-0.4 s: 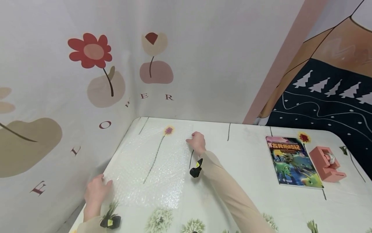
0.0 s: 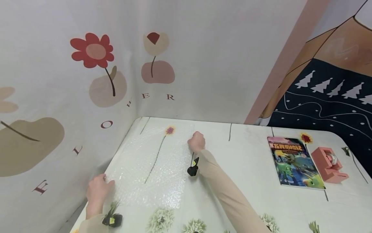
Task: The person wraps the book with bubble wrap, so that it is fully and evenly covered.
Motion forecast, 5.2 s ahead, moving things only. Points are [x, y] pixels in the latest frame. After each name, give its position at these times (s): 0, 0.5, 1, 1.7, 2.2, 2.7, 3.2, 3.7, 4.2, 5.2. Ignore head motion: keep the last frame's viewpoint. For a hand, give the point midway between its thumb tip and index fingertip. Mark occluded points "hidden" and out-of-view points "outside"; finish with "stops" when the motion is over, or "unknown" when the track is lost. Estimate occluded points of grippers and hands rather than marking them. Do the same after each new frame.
clear bubble wrap sheet: [152, 167] [153, 167] [157, 167] [173, 167] [185, 166] [200, 166] [211, 169] [221, 170] [226, 173] [229, 174]
left hand: [102, 180] [101, 179] [105, 178] [118, 173] [130, 170] [145, 167] [157, 163] [168, 157] [176, 156] [181, 160]
right hand: [186, 142] [187, 141] [192, 137] [211, 142] [226, 145] [243, 151] [258, 161] [268, 168] [274, 172] [278, 175]

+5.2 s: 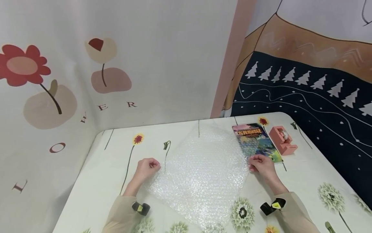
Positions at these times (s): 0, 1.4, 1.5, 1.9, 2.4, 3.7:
left hand: [153, 167] [210, 166] [218, 168] [246, 177] [256, 179] [247, 164]
right hand: [245, 160] [269, 154] [271, 154] [275, 155] [275, 155] [275, 158]

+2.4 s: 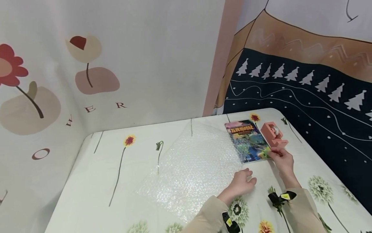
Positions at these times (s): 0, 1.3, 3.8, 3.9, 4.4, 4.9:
colorful illustrated book: [248, 140] [249, 142] [255, 140] [251, 140] [229, 140] [208, 146]
left hand: [250, 176] [240, 161] [232, 159] [228, 158] [206, 159] [186, 167]
right hand: [267, 151] [267, 154] [273, 160] [269, 160] [245, 159] [223, 166]

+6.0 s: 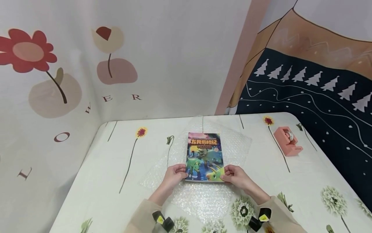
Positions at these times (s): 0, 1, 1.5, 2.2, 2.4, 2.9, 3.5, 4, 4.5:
left hand: [182, 172] [182, 162] [187, 160] unknown
right hand: [217, 176] [218, 184] [208, 221] [205, 212] [206, 193] [204, 164] [203, 161] [202, 159] [200, 130]

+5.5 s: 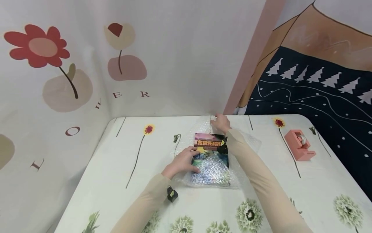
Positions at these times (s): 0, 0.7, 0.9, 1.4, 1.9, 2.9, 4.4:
right hand: [208, 118] [207, 121] [207, 126] [207, 140] [206, 147] [207, 155] [253, 135]

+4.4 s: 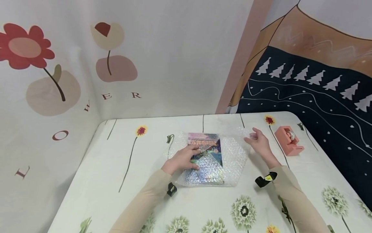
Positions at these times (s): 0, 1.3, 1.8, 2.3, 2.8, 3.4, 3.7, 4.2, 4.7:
right hand: [245, 133] [203, 135] [196, 139] [194, 140] [195, 141] [200, 148] [201, 153] [201, 153] unknown

